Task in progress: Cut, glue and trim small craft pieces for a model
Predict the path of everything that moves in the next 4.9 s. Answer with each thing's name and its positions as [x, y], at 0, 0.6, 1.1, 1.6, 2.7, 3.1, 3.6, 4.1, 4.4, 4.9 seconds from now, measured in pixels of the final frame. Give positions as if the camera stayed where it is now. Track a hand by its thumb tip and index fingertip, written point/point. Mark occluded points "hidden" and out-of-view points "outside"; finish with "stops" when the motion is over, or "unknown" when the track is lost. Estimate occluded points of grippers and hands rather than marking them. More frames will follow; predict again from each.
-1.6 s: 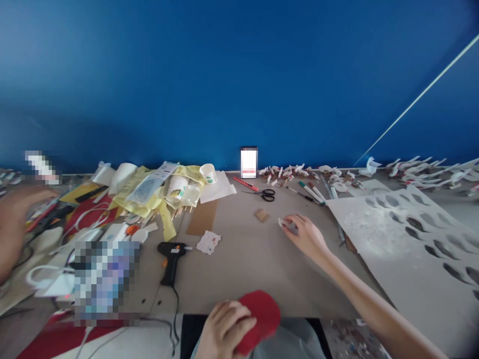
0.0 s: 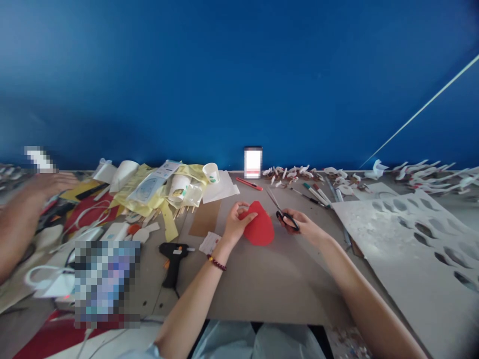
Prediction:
red paper oval: [258, 225] [262, 228] [262, 227] [262, 227] [260, 224] [257, 232] [256, 238] [252, 243] [253, 241] [244, 188]
black-handled scissors: [281, 212] [280, 220] [279, 221] [280, 220] [279, 220] [278, 227] [276, 230] [267, 222] [266, 222] [258, 193]
left hand: [258, 213]/[249, 207] [259, 214]/[253, 207] [258, 213]/[252, 206] [259, 214]/[253, 207] [259, 213]/[252, 203] [253, 209]/[254, 211] [255, 211]/[252, 215] [248, 208]/[247, 212] [247, 207]/[247, 211] [229, 203]/[231, 208]
right hand: [283, 218]/[281, 222] [279, 227]/[283, 228] [280, 227]/[284, 228] [279, 229]/[284, 228] [279, 227]/[285, 229] [277, 235]/[284, 233] [276, 237]/[281, 236] [259, 235]/[268, 230] [258, 233]/[268, 227] [249, 192]/[257, 193]

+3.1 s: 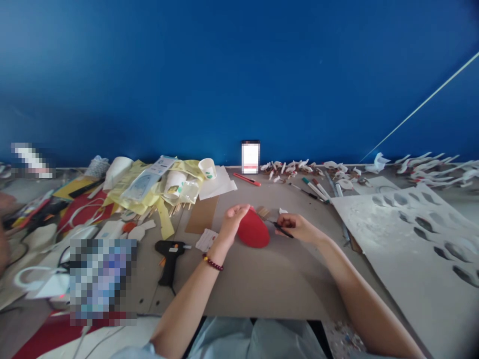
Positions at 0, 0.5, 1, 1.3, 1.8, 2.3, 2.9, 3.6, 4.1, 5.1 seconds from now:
red paper oval: [253, 229] [252, 236] [248, 241] [249, 239] [240, 184] stops
black-handled scissors: [275, 224] [272, 227] [263, 220] [262, 220] [256, 189] [272, 211] [277, 211] [279, 210] [289, 205] [270, 219]
tiny red paper snippet: hidden [248, 209] [241, 207] [240, 206] [250, 211] [261, 217] [264, 218] [266, 221] [263, 218] [253, 211]
left hand: [249, 206]/[251, 208] [251, 208]/[248, 212] [244, 205]/[244, 209] [243, 203]/[243, 207] [224, 200]/[227, 205] [261, 216]/[260, 218] [266, 218]/[264, 220] [269, 223]/[267, 225] [264, 218]/[262, 221] [256, 211]/[254, 212]
right hand: [274, 232]/[281, 230] [273, 233]/[278, 232] [255, 232]/[265, 226] [254, 230]/[265, 224] [246, 188]/[254, 189] [261, 220]/[271, 216] [265, 221]/[274, 220] [268, 220]/[278, 217] [277, 211]/[284, 215] [265, 229]/[271, 226]

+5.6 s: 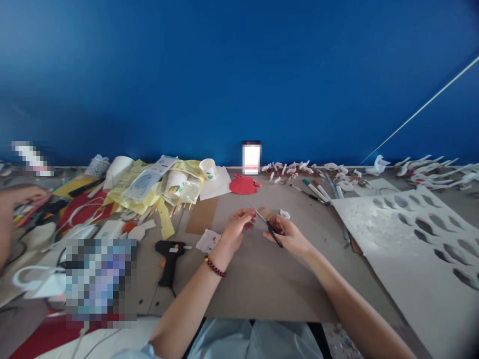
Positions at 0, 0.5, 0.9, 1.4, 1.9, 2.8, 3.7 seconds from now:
black-handled scissors: [269, 224] [268, 224] [269, 223] [269, 225] [269, 225] [269, 225] [279, 212]
tiny red paper snippet: [254, 211] [253, 212] [254, 210] [257, 210] [258, 210] [258, 207] [270, 222]
left hand: [256, 214]/[254, 214] [256, 214]/[252, 213] [255, 214]/[252, 213] [255, 212]/[252, 213] [254, 211]/[250, 212] [251, 210]/[247, 213] [266, 223]/[263, 224]
right hand: [263, 234]/[273, 231] [262, 235]/[273, 231] [262, 234]/[273, 231] [262, 236]/[273, 231] [262, 235]/[273, 231] [261, 233]/[273, 231] [271, 221]/[278, 216]

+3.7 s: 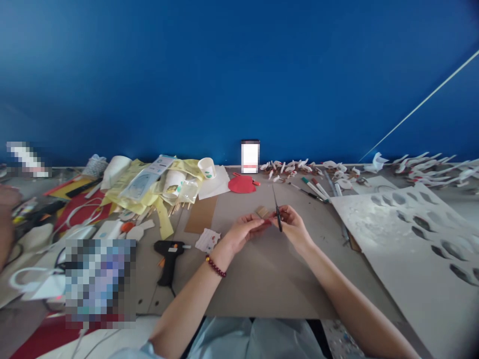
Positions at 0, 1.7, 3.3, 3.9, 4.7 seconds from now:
black-handled scissors: [278, 210] [316, 220] [278, 199] stops
black hot glue gun: [168, 254] [168, 254] [168, 254] [165, 258] [299, 200]
left hand: [265, 221]/[262, 223] [261, 217]/[259, 218] [262, 220]/[263, 219] [263, 230]/[268, 231] [260, 226]/[266, 225]
right hand: [270, 220]/[277, 214] [313, 228]/[321, 230] [180, 253]/[186, 241] [157, 298]/[171, 235] [284, 241]/[315, 188]

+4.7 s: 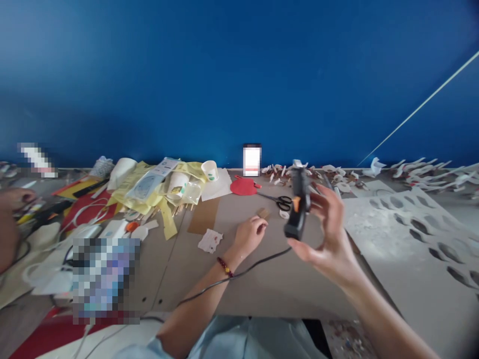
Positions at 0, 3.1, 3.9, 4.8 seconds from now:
black hot glue gun: [299, 199] [319, 237] [309, 211] [288, 218]
small white model piece: [284, 214] hidden [260, 212] [260, 211]
left hand: [262, 227]/[267, 227] [277, 216]/[281, 210] [262, 215]/[260, 207] [262, 214]/[260, 208]
right hand: [286, 239]/[314, 188] [326, 252]/[339, 267] [302, 222]/[299, 223] [282, 220]/[282, 229]

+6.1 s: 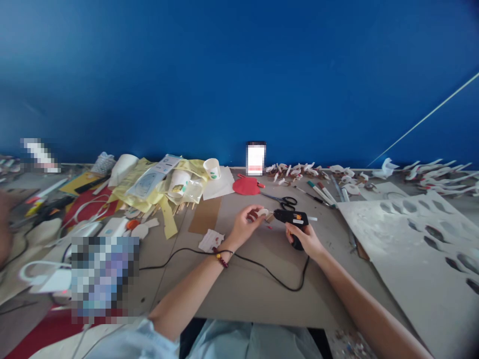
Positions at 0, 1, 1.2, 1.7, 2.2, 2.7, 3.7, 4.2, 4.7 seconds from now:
black hot glue gun: [293, 220] [293, 221] [293, 221] [293, 221] [313, 211] [294, 253] [290, 255] stops
right hand: [286, 223]/[291, 239] [286, 223]/[290, 237] [286, 222]/[290, 236] [286, 222]/[288, 232] [320, 206]/[301, 216] [291, 243]/[303, 262] [276, 227]/[271, 228] stops

